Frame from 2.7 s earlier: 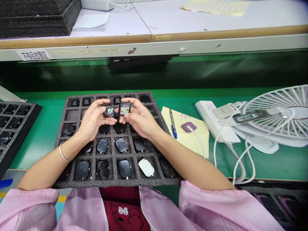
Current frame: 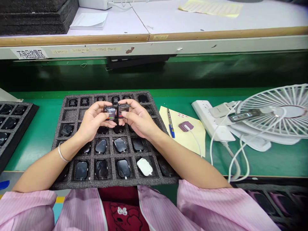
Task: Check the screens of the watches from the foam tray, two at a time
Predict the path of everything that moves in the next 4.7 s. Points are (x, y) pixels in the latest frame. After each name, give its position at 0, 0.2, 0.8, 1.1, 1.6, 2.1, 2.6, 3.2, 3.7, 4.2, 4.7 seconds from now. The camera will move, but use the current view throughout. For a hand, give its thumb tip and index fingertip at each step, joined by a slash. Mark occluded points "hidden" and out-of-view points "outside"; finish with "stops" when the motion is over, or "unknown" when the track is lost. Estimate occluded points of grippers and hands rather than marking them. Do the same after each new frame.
black square smartwatch: (110, 113) (109, 113) (135, 176) (118, 186) (102, 107) (102, 106) (103, 110) (106, 110) (107, 111) (107, 111) (106, 137)
black square smartwatch: (124, 110) (122, 111) (117, 112) (123, 109) (134, 104) (120, 109) (122, 110) (123, 110) (123, 109) (124, 109) (145, 132)
left hand: (112, 115)/(109, 105) (113, 115)/(109, 106) (135, 223)/(150, 142) unknown
right hand: (119, 114)/(119, 104) (118, 115)/(119, 104) (118, 124)/(113, 101) unknown

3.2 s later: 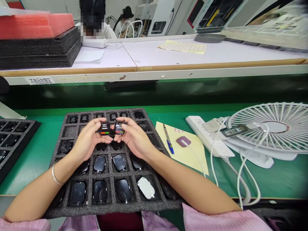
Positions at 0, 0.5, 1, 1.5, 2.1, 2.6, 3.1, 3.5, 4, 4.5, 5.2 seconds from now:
black square smartwatch: (104, 128) (105, 128) (105, 128) (103, 155) (101, 127) (102, 126) (107, 129) (107, 128) (107, 127) (107, 125) (102, 132)
black square smartwatch: (120, 128) (120, 126) (121, 126) (139, 150) (122, 125) (117, 128) (120, 128) (120, 128) (119, 127) (121, 125) (130, 136)
left hand: (106, 122)/(105, 120) (106, 134)/(105, 121) (107, 134)/(105, 121) (103, 141)/(105, 152) (105, 124)/(104, 120) (110, 134)/(103, 119) (108, 133)/(107, 121) (107, 133)/(107, 120) (106, 132)/(107, 120) (106, 125)/(107, 113) (94, 133)/(101, 109)
right hand: (119, 125)/(118, 119) (119, 135)/(117, 119) (119, 132)/(118, 119) (137, 130)/(134, 143) (124, 119)/(120, 118) (114, 137)/(113, 120) (115, 132)/(116, 122) (116, 135)/(116, 121) (117, 133)/(116, 120) (123, 117)/(117, 116) (142, 124)/(120, 113)

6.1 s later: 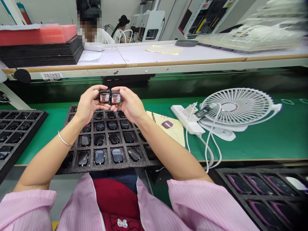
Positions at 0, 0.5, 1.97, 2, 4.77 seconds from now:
black square smartwatch: (116, 98) (115, 94) (115, 103) (115, 103) (123, 99)
left hand: (102, 90)/(105, 89) (101, 84)/(105, 85) (110, 108)/(105, 96) (110, 108)/(105, 96) unknown
right hand: (117, 87)/(112, 90) (117, 84)/(111, 88) (114, 109)/(112, 97) (115, 110)/(112, 97) (121, 97)/(116, 96)

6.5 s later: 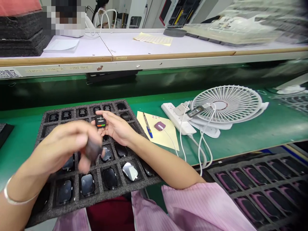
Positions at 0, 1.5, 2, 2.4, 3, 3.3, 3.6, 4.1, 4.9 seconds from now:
black square smartwatch: (93, 150) (89, 121) (90, 124) (90, 123) (90, 121) (90, 120) (89, 123) (90, 122) (90, 120)
black square smartwatch: (100, 121) (103, 121) (103, 123) (103, 123) (104, 122) (103, 121) (104, 123) (105, 123) (108, 120)
left hand: (93, 123)/(96, 121) (93, 126)/(89, 114) (95, 123)/(90, 116) (94, 125)/(90, 115) (95, 127)/(90, 113) (96, 129)/(91, 112) (95, 124)/(90, 115) (96, 125)/(91, 115) (96, 130)/(90, 112)
right hand: (100, 113)/(96, 113) (100, 125)/(99, 112) (99, 122)/(99, 116) (99, 124)/(99, 116) (100, 125)/(100, 114) (99, 127)/(100, 113) (100, 125)/(100, 115) (99, 125)/(102, 115) (101, 121)/(104, 112)

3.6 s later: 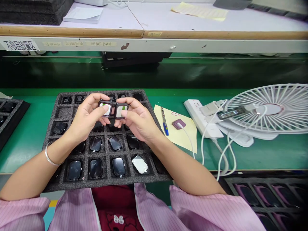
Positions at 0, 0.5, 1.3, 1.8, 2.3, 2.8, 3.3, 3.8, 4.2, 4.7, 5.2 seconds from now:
black square smartwatch: (105, 108) (106, 108) (107, 105) (107, 107) (103, 108) (104, 105) (100, 107) (100, 103) stops
black square smartwatch: (122, 110) (123, 110) (126, 108) (126, 109) (126, 107) (127, 105) stops
left hand: (112, 110)/(107, 100) (113, 112)/(108, 100) (112, 117)/(107, 96) (111, 113)/(108, 98) (114, 104)/(105, 99) (112, 115)/(105, 96) (112, 104)/(103, 98) (109, 111)/(102, 94) (107, 113)/(102, 93) (108, 109)/(102, 93) (108, 110)/(104, 94)
right hand: (117, 112)/(118, 102) (117, 111)/(120, 102) (120, 107)/(122, 99) (121, 104)/(123, 102) (116, 113)/(122, 99) (120, 112)/(125, 96) (125, 103)/(124, 95) (120, 112)/(124, 94) (118, 114)/(124, 94) (121, 112)/(123, 95) (122, 112)/(124, 94)

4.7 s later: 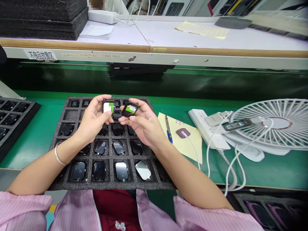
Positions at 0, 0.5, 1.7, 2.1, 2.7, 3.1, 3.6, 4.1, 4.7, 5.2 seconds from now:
black square smartwatch: (109, 107) (110, 108) (112, 107) (111, 112) (110, 112) (112, 112) (111, 112) (109, 111) (78, 95) (72, 116)
black square smartwatch: (130, 110) (132, 110) (134, 110) (133, 110) (132, 110) (132, 110) (132, 111) (130, 115) (116, 110) (85, 115)
left hand: (115, 113)/(110, 98) (115, 114)/(112, 100) (113, 114)/(112, 96) (114, 106)/(111, 103) (115, 109)/(112, 104) (112, 110)/(113, 103) (110, 113)/(112, 104) (119, 113)/(112, 106) (87, 108)/(81, 91) (76, 118)/(74, 104)
right hand: (128, 117)/(130, 101) (128, 117)/(130, 100) (129, 116)/(130, 101) (129, 116)/(130, 101) (128, 116)/(130, 101) (129, 116)/(129, 102) (128, 116)/(130, 102) (132, 109)/(126, 106) (111, 121)/(113, 105) (84, 118)/(83, 106)

